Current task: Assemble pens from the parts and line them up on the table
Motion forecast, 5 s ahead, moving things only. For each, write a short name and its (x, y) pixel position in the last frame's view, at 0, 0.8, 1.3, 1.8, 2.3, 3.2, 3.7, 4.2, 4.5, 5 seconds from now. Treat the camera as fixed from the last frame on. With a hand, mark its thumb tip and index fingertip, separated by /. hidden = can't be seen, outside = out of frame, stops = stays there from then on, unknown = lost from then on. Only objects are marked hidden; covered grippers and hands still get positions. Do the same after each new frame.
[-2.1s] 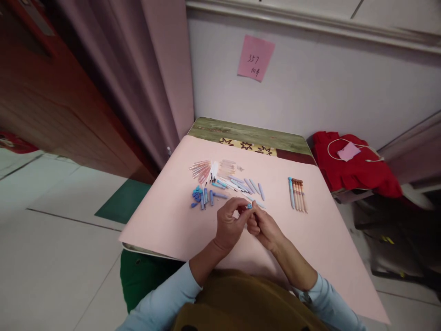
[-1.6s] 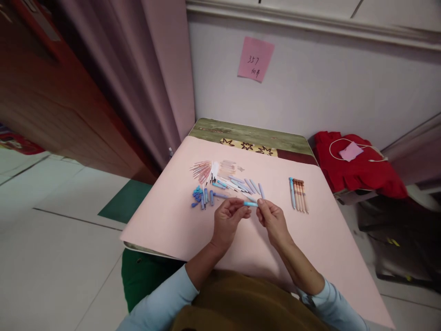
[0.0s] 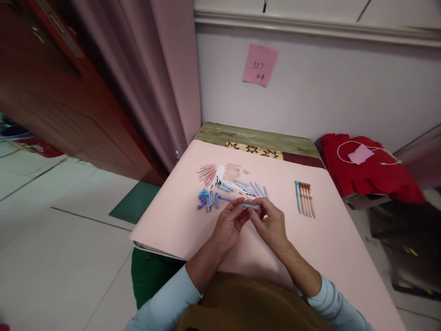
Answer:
light blue pen: (251, 207) (253, 213) (253, 206) (255, 205) (249, 205) (237, 201) (228, 201) (246, 215) (240, 211) (242, 209)
left hand: (245, 207)/(243, 201) (247, 207)/(249, 204) (252, 211)/(246, 202) (249, 206)/(245, 200) (249, 206)/(247, 203) (231, 201)/(230, 200) (224, 199)/(224, 200) (248, 208)/(246, 208) (241, 203)/(237, 206) (242, 206)/(239, 207)
right hand: (251, 210)/(251, 207) (255, 213)/(255, 212) (261, 208)/(260, 204) (262, 209)/(264, 205) (255, 209)/(254, 211) (257, 211)/(259, 205) (251, 208)/(252, 211) (247, 209)/(249, 211) (254, 210)/(253, 211) (251, 206)/(249, 203)

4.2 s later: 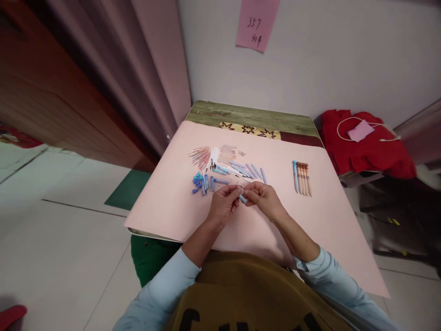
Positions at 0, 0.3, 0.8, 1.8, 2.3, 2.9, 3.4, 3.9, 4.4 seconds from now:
light blue pen: (242, 197) (235, 193) (237, 191) (240, 193) (236, 196) (231, 189) (234, 194) (231, 193) (231, 193)
left hand: (243, 189)/(241, 190) (236, 185)/(232, 188) (237, 188)/(235, 189) (239, 188)/(237, 187) (236, 192)/(233, 187) (228, 187)/(230, 187) (234, 193)/(236, 187) (232, 192)/(231, 190) (232, 193)/(232, 190)
right hand: (242, 191)/(245, 192) (250, 192)/(249, 192) (247, 187)/(245, 184) (251, 199)/(249, 199) (239, 200)/(242, 202) (259, 189)/(259, 192) (255, 190)/(255, 191) (244, 199)/(246, 198) (234, 199)/(240, 198)

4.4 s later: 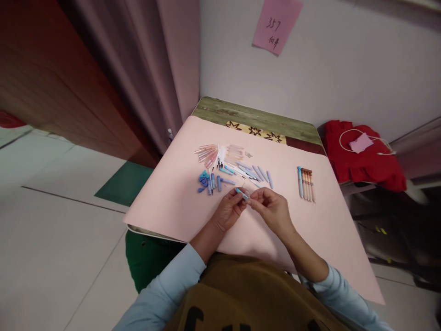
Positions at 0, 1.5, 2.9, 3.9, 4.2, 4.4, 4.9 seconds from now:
light blue pen: (242, 194) (252, 197) (248, 194) (247, 195) stops
right hand: (247, 200)/(252, 200) (265, 205)/(264, 201) (261, 200)/(262, 202) (260, 202)/(262, 207) (257, 205)/(261, 203) (255, 207)/(258, 213) (260, 208)/(262, 209)

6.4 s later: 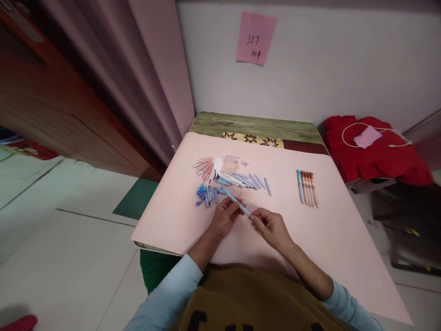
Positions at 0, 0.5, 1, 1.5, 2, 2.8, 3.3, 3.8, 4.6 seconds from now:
light blue pen: (236, 202) (231, 200) (222, 216) (243, 207) (248, 206) (250, 202) (255, 202) (254, 206) (252, 205)
blue pen cap: hidden hidden hidden hidden hidden (203, 187) (203, 187) (211, 188) (232, 191)
left hand: (239, 204)/(240, 201) (233, 202)/(235, 203) (225, 219)/(223, 216) (209, 208)/(206, 206) (202, 207)/(203, 204) (204, 188)/(200, 189) (205, 186)/(202, 185) (201, 187)/(200, 185) (233, 192)/(233, 187)
right hand: (251, 217)/(252, 224) (260, 208)/(260, 214) (245, 214)/(245, 216) (250, 219)/(252, 220) (257, 216)/(255, 216) (262, 214)/(259, 213) (265, 214)/(262, 215) (263, 217)/(260, 218) (264, 214)/(262, 214)

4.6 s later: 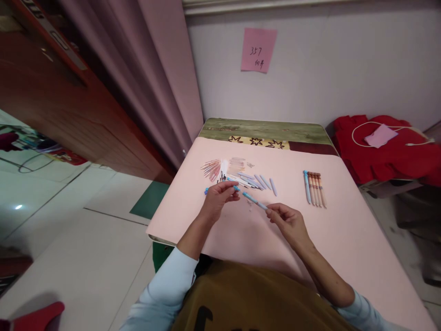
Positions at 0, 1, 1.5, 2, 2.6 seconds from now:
light blue pen: (256, 201) (253, 201) (303, 176) stops
blue pen cap: (236, 188) (245, 191) (302, 162) (304, 170) (306, 168)
left hand: (237, 188)/(238, 185) (249, 190)/(247, 184) (253, 211)/(252, 211) (250, 222)/(253, 223) (250, 220)/(253, 221)
right hand: (267, 210)/(266, 211) (263, 214)/(262, 213) (305, 189)/(305, 188) (306, 189)/(306, 189) (308, 183)/(325, 175)

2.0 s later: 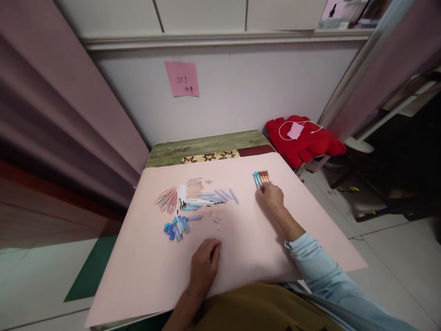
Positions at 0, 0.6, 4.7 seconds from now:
right hand: (261, 191)/(261, 191) (260, 185)/(270, 175) (236, 199)/(237, 196)

